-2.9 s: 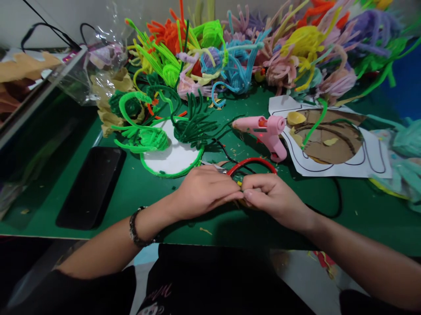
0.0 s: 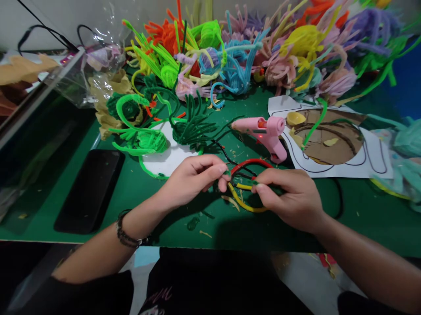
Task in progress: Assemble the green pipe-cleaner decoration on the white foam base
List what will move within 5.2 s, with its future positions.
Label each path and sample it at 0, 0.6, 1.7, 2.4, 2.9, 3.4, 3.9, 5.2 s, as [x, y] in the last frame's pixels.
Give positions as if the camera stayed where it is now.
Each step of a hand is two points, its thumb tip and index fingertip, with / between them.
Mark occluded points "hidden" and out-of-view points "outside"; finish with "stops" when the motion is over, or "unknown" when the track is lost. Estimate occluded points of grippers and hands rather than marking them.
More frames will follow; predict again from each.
short dark green pipe-cleaner piece: [239, 180] [238, 184] [241, 188] [243, 188] [241, 187] [242, 188] [242, 195] hidden
left hand: [231, 168]/[224, 184] [240, 183]/[232, 187] [244, 194]/[237, 191] [254, 186]/[234, 191] [242, 190]/[236, 192] [240, 190]/[236, 186] [241, 197]/[235, 199] [241, 221]/[231, 218]
right hand: [256, 180]/[258, 198] [238, 187]/[236, 175] [243, 189]/[250, 205] [245, 189]/[252, 205] [244, 193]/[248, 205] [241, 195]/[249, 205] [245, 196]/[264, 210] [245, 230]/[265, 247]

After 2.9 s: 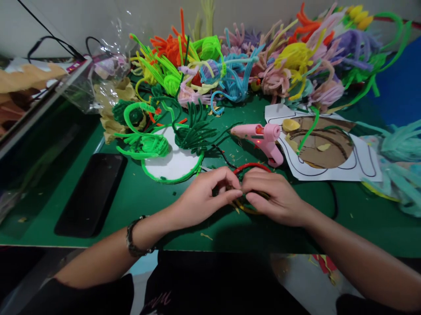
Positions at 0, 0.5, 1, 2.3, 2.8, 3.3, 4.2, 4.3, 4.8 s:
short dark green pipe-cleaner piece: [241, 190] [242, 191] [243, 197] hidden hidden outside [240, 263] [239, 265] [235, 278]
left hand: [242, 192]/[237, 194] [241, 192]/[237, 188] [242, 199]/[236, 201] [242, 221]/[232, 219] [231, 225]/[221, 224] unknown
right hand: [244, 195]/[248, 206] [241, 197]/[249, 206] [245, 198]/[263, 211] [246, 230]/[265, 247] [239, 227]/[251, 233] outside [227, 248]/[263, 285] [225, 252]/[259, 285] [241, 259]/[276, 279]

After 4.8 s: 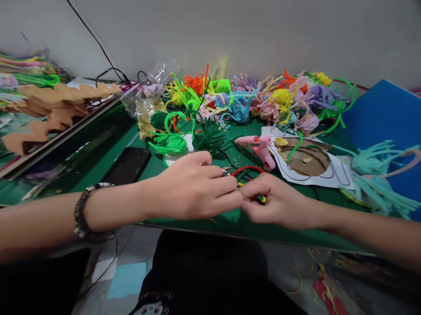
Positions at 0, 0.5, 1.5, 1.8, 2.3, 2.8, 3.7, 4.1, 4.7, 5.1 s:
short dark green pipe-cleaner piece: [239, 214] [236, 230] [228, 194] [215, 174] [176, 165] [172, 163] [188, 171] [191, 168] [191, 167] [194, 181]
pink hot glue gun: [258, 145] [258, 145] [258, 145] [258, 146] [273, 134] [260, 138] [225, 149] [230, 152] [229, 152] [231, 148]
left hand: [232, 189]/[223, 200] [243, 226]/[225, 231] [231, 200]/[217, 216] [213, 179]/[211, 195] [174, 168]/[174, 177] [169, 165]/[169, 175] [182, 176]/[188, 174] [186, 176]/[190, 173] [184, 176]/[189, 172] [189, 183]/[194, 181]
right hand: [243, 208]/[265, 215] [242, 235]/[252, 229] [274, 165]/[277, 173] [267, 160]/[272, 155] [274, 152]/[274, 149] [243, 153]/[257, 155] [219, 159]/[228, 161] [223, 162]/[232, 164] [223, 161]/[232, 164] [224, 158]/[235, 162]

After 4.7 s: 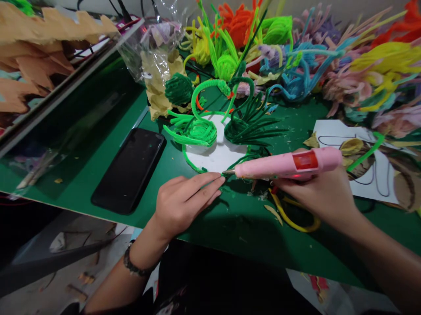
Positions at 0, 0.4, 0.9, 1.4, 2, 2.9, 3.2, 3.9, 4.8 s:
short dark green pipe-cleaner piece: [226, 177] [230, 200] [230, 204] [230, 205] [231, 207] [227, 202] [226, 200] [225, 197] [215, 185]
pink hot glue gun: [297, 164] [300, 157] [264, 157] [263, 162] [259, 164] [262, 159] [263, 159] [261, 162] [268, 165]
left hand: [217, 191]/[223, 183] [224, 203]/[231, 199] [225, 205]/[227, 203] [225, 204]/[227, 204] [226, 206]/[228, 205] [223, 202]/[218, 202] [221, 198]/[214, 202] [219, 195]/[213, 200] [208, 183]/[206, 189]
right hand: [277, 174]/[292, 181] [277, 168]/[297, 177] [256, 166]/[269, 173] [258, 170]/[257, 161] [255, 171]/[252, 159] [257, 167]/[259, 159] [258, 166]/[261, 159] [254, 168]/[259, 158] [261, 169]/[271, 163]

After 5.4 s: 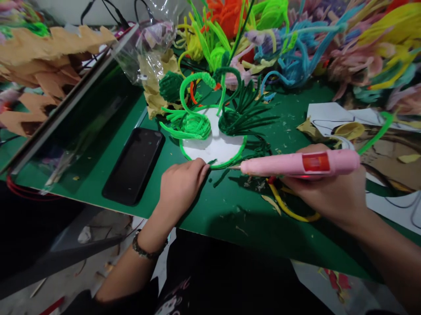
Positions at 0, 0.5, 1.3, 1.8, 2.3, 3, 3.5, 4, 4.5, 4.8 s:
pink hot glue gun: [308, 164] [315, 166] [308, 166] [305, 166] [305, 166] [302, 166] [300, 165] outside [368, 120] [361, 119]
left hand: [208, 166]/[199, 174] [210, 170]/[204, 163] [211, 171]/[208, 165] [211, 171]/[208, 165] [207, 169]/[207, 164] [209, 171]/[208, 158] [216, 177]/[211, 162] [205, 168]/[205, 157] [202, 167]/[194, 151] [201, 167]/[197, 157]
right hand: [283, 164]/[291, 163] [293, 164]/[302, 163] [288, 167]/[295, 163] [288, 168]/[294, 164] [289, 168]/[293, 165] [288, 169]/[292, 165] [289, 170]/[292, 166] [375, 139]/[409, 152] [369, 140]/[378, 127] [336, 200]/[334, 184]

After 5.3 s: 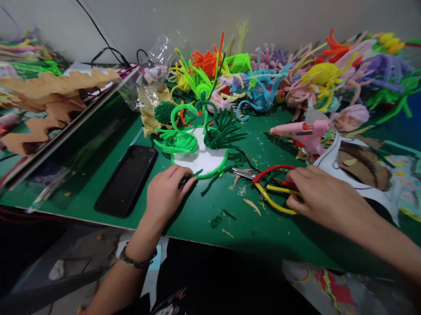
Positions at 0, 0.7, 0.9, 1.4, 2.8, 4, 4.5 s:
scissors with red and yellow handles: [262, 183] [285, 190] [276, 194] [230, 180] [221, 183] [230, 186] [274, 184]
left hand: [194, 178]/[190, 175] [193, 177]/[191, 176] [192, 177]/[192, 177] [192, 176]/[191, 176] [193, 177]/[192, 177] [182, 170]/[183, 173] [200, 182]/[200, 177]
right hand: [292, 193]/[288, 190] [297, 196]/[295, 194] [278, 200]/[285, 196] [236, 183]/[241, 176] [225, 186]/[235, 181] [236, 193]/[242, 183] [271, 189]/[279, 187]

